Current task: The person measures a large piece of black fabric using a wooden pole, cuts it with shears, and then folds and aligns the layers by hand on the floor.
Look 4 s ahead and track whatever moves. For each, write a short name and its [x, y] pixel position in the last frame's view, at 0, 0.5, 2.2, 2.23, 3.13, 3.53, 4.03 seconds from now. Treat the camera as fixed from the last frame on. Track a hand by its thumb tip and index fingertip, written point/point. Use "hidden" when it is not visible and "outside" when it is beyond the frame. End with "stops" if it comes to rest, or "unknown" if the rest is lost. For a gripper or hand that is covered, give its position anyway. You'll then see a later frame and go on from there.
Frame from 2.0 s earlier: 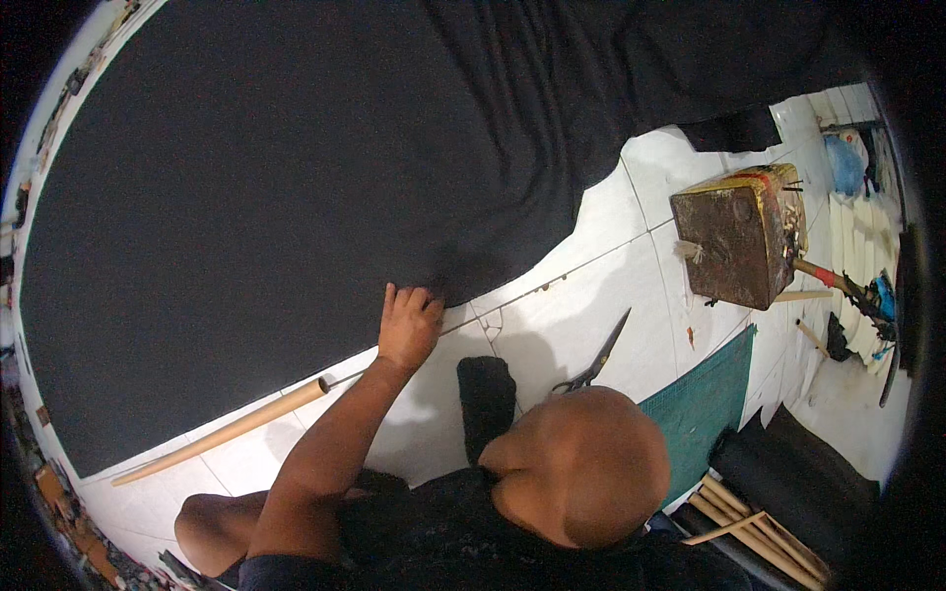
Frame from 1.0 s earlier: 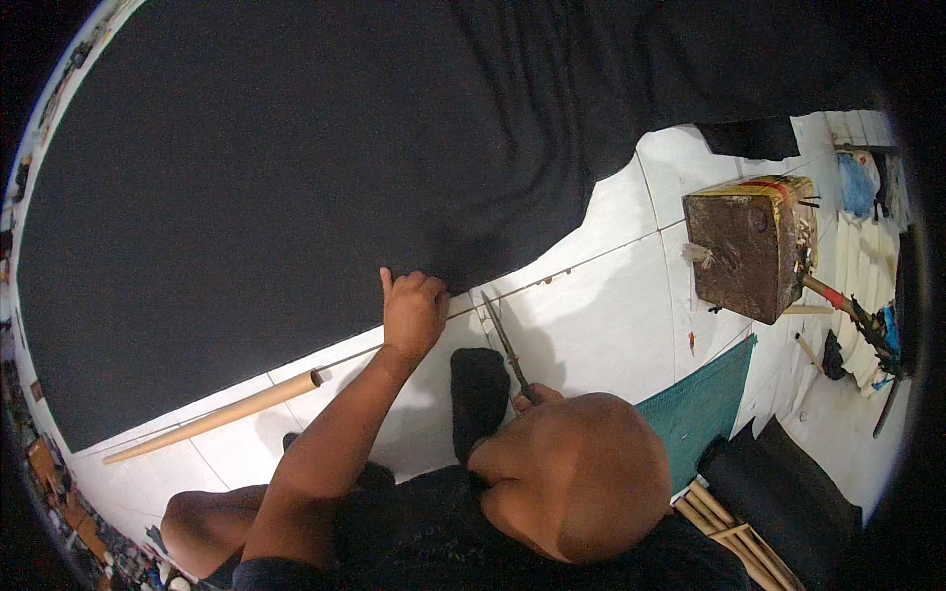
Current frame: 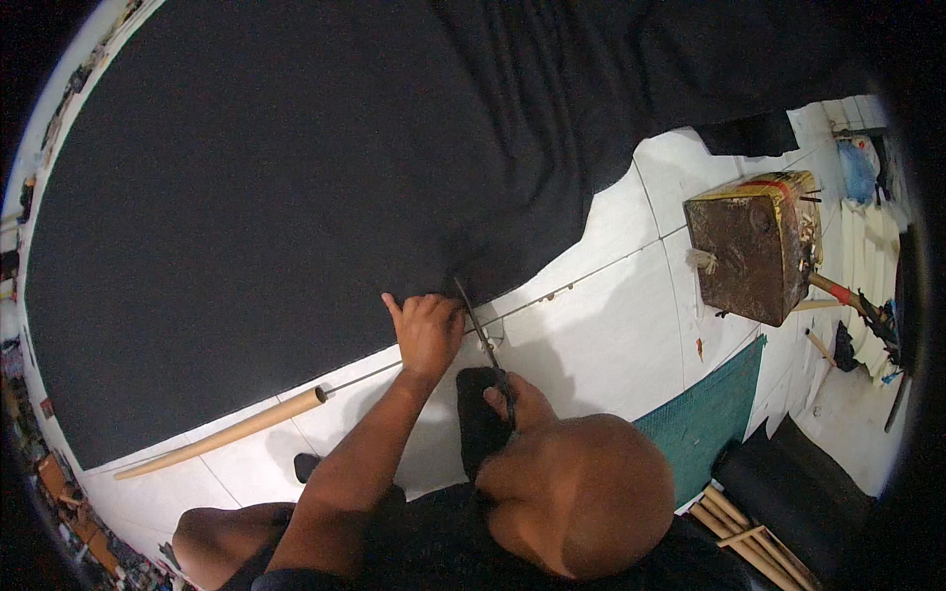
large black-handled shears: [488, 352] [493, 352] [466, 297] [462, 292] [448, 244] [443, 243] [431, 214]
left hand: [456, 314]/[455, 305] [457, 311]/[456, 303] [455, 346]/[452, 303] [455, 346]/[452, 303] [458, 343]/[454, 307] [456, 350]/[448, 309] [469, 351]/[458, 295]
right hand: [485, 387]/[491, 385] [487, 390]/[499, 392] [463, 335]/[478, 349] [462, 329]/[476, 345] [443, 276]/[460, 301] [436, 270]/[457, 296] [424, 243]/[445, 266]

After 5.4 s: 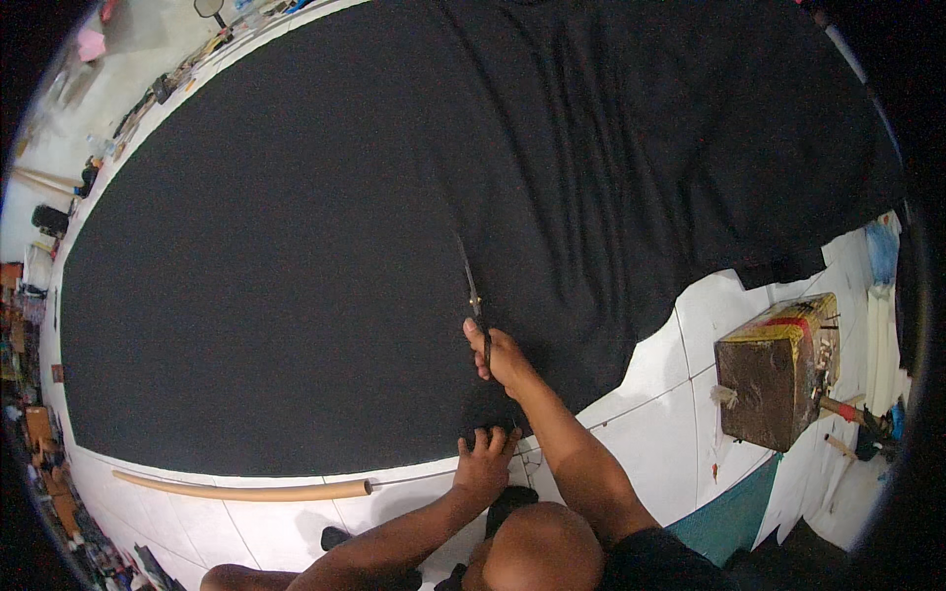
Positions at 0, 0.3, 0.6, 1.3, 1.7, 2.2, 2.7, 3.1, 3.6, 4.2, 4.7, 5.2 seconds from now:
large black-handled shears: [476, 303] [474, 300] [468, 278] [453, 226] [449, 220] [443, 190] [435, 166] [440, 166] [436, 156] [441, 168] stops
left hand: [503, 470]/[514, 429] [501, 469]/[514, 434] [508, 475]/[517, 438] [514, 476]/[515, 439] [513, 475]/[516, 441] [516, 479]/[519, 444] [512, 472]/[520, 442] [515, 469]/[522, 429] [457, 241]/[417, 209] [469, 270]/[425, 235] [469, 282]/[427, 249] [480, 300]/[436, 262]
right hand: [466, 322]/[478, 352] [466, 322]/[478, 352] [460, 299]/[477, 328] [443, 240]/[455, 278] [437, 234]/[454, 263] [431, 203]/[448, 229] [422, 176]/[438, 203] [429, 166]/[441, 199] [426, 163]/[436, 199] [433, 183]/[443, 206] [433, 170]/[443, 196] [430, 179]/[446, 199]

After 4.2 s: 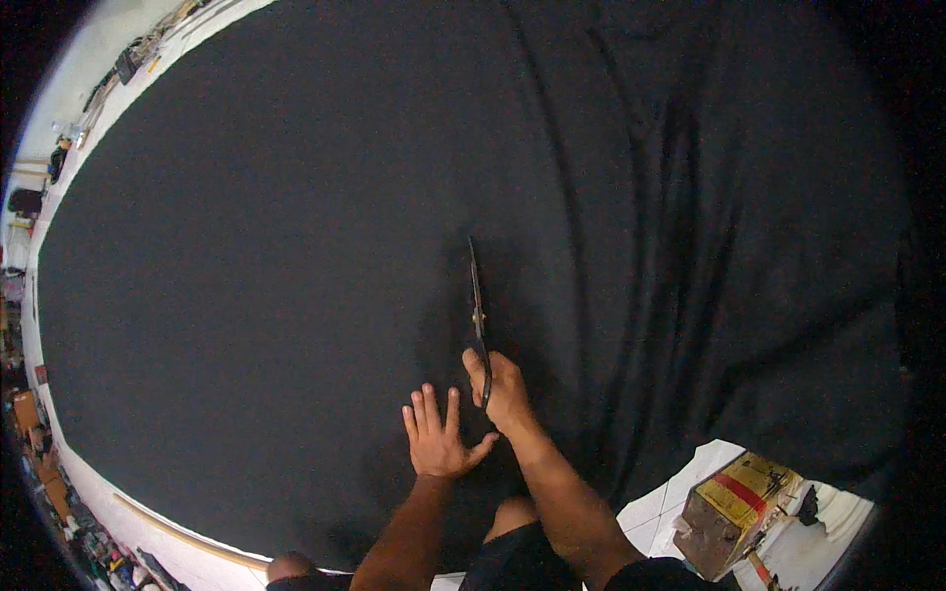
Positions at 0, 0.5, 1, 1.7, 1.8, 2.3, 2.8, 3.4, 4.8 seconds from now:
large black-handled shears: [479, 319] [474, 300] [472, 295] [473, 296] [466, 275] [454, 248] [447, 217] [436, 184] [446, 162]
left hand: [492, 436]/[448, 391] [490, 444]/[448, 403] [497, 453]/[456, 413] [513, 466]/[474, 434] [512, 468]/[474, 435] [508, 466]/[470, 436] [510, 467]/[473, 437] [503, 463]/[467, 431] unknown
right hand: [467, 352]/[476, 376] [469, 334]/[477, 363] [462, 328]/[478, 352] [465, 325]/[482, 348] [457, 302]/[474, 330] [443, 269]/[462, 297] [436, 230]/[455, 263] [423, 199]/[441, 232] [439, 180]/[452, 216]

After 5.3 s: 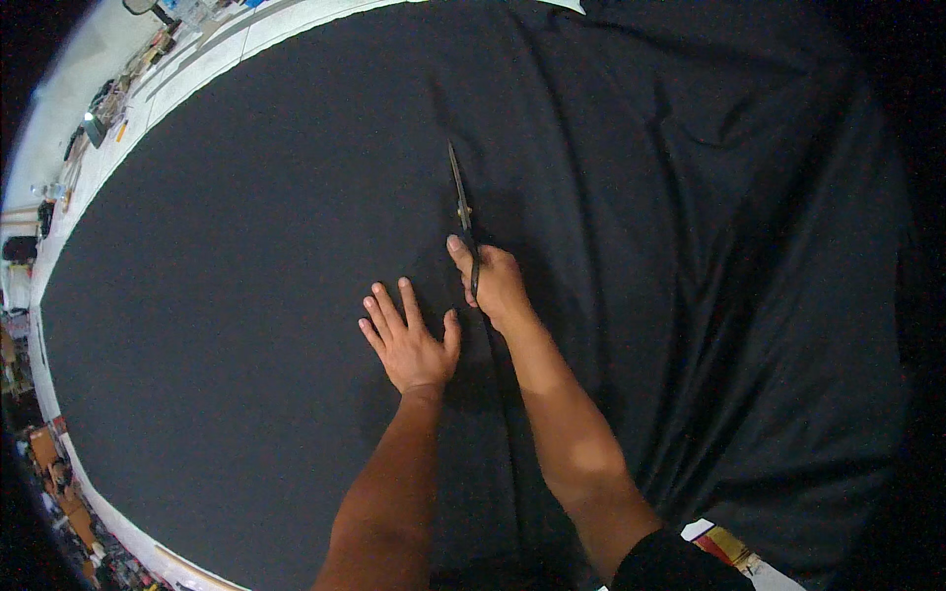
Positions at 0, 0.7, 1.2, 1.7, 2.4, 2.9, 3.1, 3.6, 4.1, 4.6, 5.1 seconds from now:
large black-handled shears: [464, 214] [460, 170] [452, 143] [450, 165] [451, 161] [449, 161] [447, 144] [450, 132] [461, 110] [579, 500] [553, 516]
right hand: [451, 236]/[465, 275] [446, 186]/[460, 224] [437, 158]/[450, 197] [430, 177]/[444, 206] [434, 164]/[446, 198] [431, 161]/[444, 193] [427, 142]/[438, 175] [432, 129]/[444, 162] [440, 122]/[452, 149] [547, 510]/[577, 498] [530, 525]/[560, 525]

